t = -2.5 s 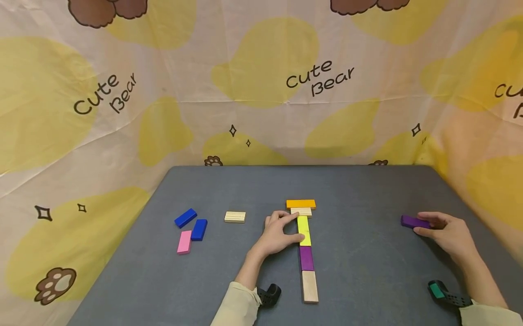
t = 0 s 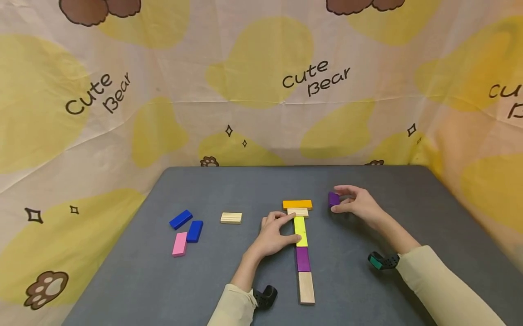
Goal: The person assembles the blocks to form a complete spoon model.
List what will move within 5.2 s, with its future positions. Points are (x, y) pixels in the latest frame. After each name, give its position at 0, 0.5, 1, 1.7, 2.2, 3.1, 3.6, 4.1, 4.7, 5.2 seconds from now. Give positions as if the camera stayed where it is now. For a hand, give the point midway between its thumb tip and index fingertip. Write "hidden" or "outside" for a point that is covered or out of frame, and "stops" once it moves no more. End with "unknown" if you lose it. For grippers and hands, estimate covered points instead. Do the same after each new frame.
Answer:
dark purple block: (333, 200) (318, 188) (314, 190) (308, 192) stops
right hand: (331, 198) (314, 187) (314, 188) (309, 191) (309, 191) (309, 190) (320, 201) (308, 245) (300, 257) (300, 262)

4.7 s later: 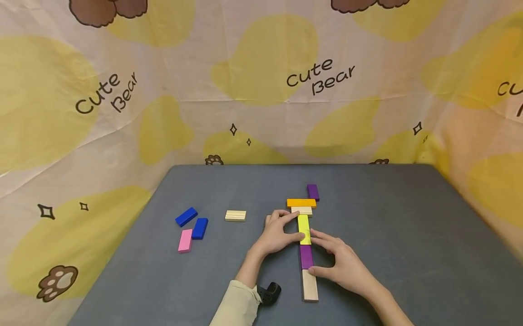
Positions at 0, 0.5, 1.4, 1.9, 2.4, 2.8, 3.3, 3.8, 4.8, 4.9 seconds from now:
pink block: (186, 240) (186, 240) (186, 240) (186, 240) (185, 239) (186, 238) (186, 239) (186, 237) (178, 224) (179, 223)
left hand: (299, 222) (299, 223) (265, 220) (185, 230) (183, 238) (182, 238) (183, 238) (182, 237) (174, 225) (174, 224)

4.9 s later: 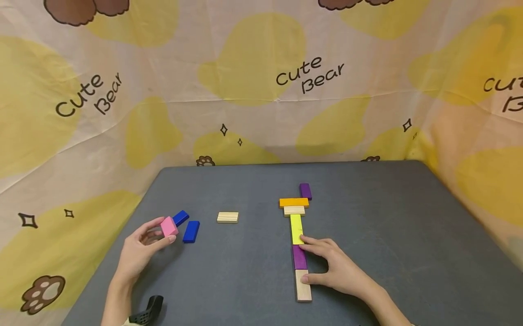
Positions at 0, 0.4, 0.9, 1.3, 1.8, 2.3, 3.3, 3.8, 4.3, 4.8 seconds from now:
pink block: (169, 227) (179, 225) (249, 195) (272, 186) (275, 188) stops
left hand: (164, 228) (175, 225) (246, 197) (268, 187) (272, 189) (273, 191) (274, 192) (273, 193) (230, 202) (217, 215)

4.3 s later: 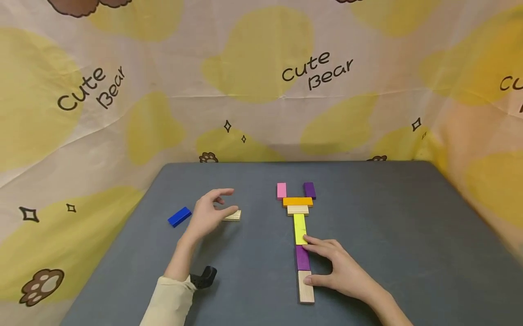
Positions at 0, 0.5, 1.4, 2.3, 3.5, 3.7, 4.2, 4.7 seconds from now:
striped natural wood block: (233, 216) (230, 215) (231, 216) (231, 216) (232, 215) (235, 211) (283, 192) (294, 189)
left hand: (234, 200) (220, 213) (222, 219) (223, 220) (224, 219) (228, 214) (274, 194) (286, 190)

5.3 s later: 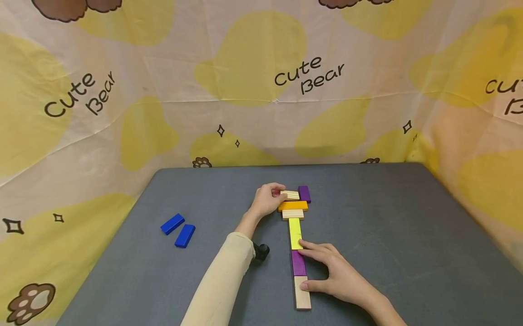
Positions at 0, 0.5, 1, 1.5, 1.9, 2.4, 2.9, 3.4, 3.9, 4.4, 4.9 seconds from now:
left hand: (283, 193) (284, 192) (283, 194) (284, 195) (283, 195) (281, 192) (238, 198) (182, 224) (183, 232) stops

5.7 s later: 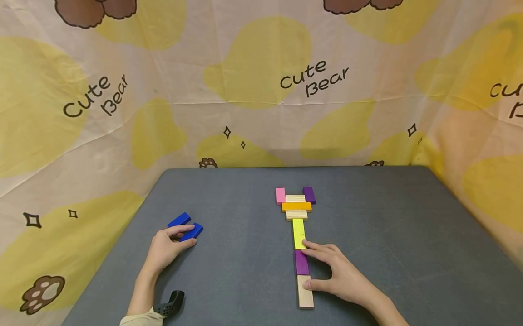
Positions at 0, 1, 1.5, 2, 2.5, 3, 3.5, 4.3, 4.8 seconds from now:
blue block: (192, 233) (193, 231) (249, 215) (286, 192) (287, 191) (294, 190) stops
left hand: (192, 234) (192, 232) (249, 217) (285, 193) (286, 190) stops

